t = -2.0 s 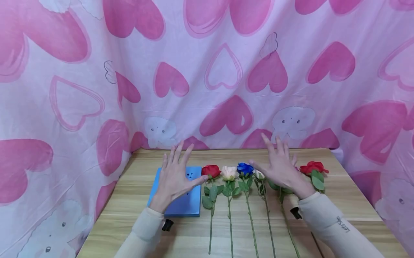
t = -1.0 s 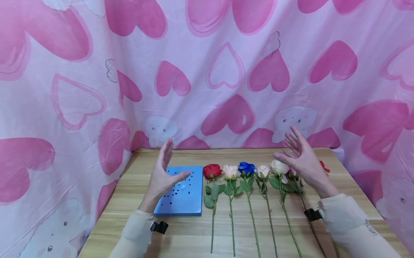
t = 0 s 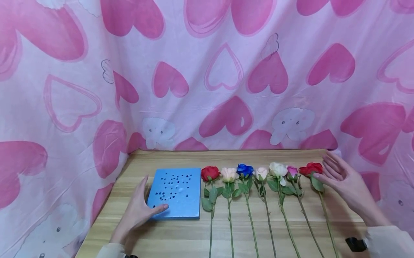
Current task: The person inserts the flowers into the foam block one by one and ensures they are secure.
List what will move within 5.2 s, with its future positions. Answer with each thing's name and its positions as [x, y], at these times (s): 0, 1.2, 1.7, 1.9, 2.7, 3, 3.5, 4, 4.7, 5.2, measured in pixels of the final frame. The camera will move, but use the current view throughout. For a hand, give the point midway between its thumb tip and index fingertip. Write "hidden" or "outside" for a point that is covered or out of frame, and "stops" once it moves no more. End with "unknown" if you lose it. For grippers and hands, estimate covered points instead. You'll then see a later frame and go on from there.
large open red rose: [317, 185] [317, 185] [317, 185] [317, 182] [316, 178] [316, 175] [318, 164] [319, 150] [288, 131] [268, 126]
left hand: [156, 190] [160, 199] unknown
right hand: [326, 162] [328, 197] [322, 206] [323, 206] [324, 199] [324, 196] [323, 187] [321, 171] [289, 151] [268, 145]

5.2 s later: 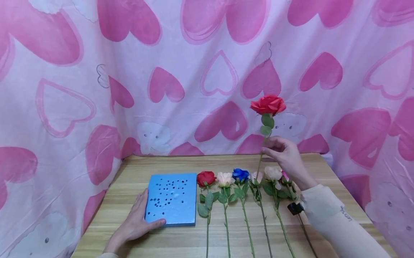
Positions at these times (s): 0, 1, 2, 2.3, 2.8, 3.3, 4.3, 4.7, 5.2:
large open red rose: [267, 130] [224, 128] [190, 126] [188, 127] [173, 131] [166, 133] [159, 136] [155, 141] [151, 138]
right hand: [264, 148] [221, 144] [190, 145] [186, 146] [171, 148] [163, 150] [157, 150] [154, 156] [156, 158]

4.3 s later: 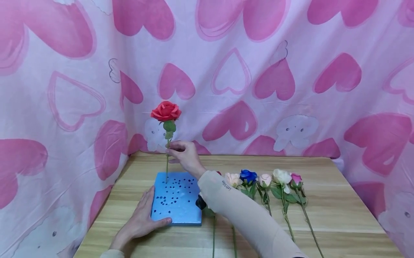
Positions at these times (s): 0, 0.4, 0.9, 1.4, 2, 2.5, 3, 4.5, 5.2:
large open red rose: [169, 134] [165, 139] [160, 136] stops
right hand: [165, 148] [162, 154] [164, 156] [165, 152] [177, 148] [198, 143] [216, 139] [301, 163] [312, 192]

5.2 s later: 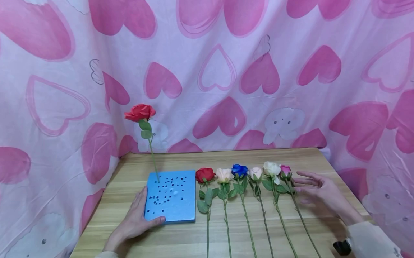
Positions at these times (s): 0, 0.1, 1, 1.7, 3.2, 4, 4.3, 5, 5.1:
small bright pink rose: [290, 187] [290, 187] [290, 188] [289, 183] [276, 142] [253, 131] [238, 129] [214, 127] [211, 127]
right hand: [300, 182] [300, 185] [293, 194] [294, 188] [276, 149] [251, 138] [236, 136] [212, 134] [209, 134]

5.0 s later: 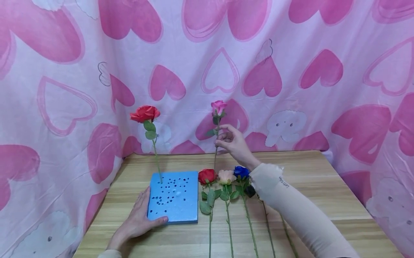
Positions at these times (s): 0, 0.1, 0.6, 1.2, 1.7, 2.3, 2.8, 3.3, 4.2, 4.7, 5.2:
small bright pink rose: [217, 128] [214, 128] [200, 130] [187, 131] [181, 133] [175, 135] [173, 138] [168, 137] [173, 137] stops
right hand: [215, 135] [212, 135] [198, 137] [184, 139] [178, 140] [172, 142] [171, 145] [169, 146] [175, 145] [190, 143] [212, 137]

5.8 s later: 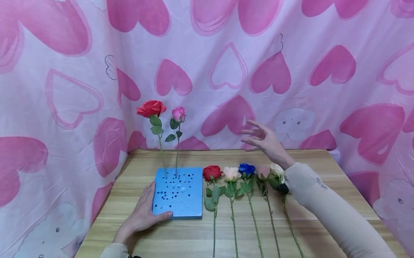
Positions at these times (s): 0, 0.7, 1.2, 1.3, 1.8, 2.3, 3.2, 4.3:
right hand: [247, 129] [281, 129] [288, 140] [289, 142] [290, 164] [292, 178] [289, 194] [284, 203]

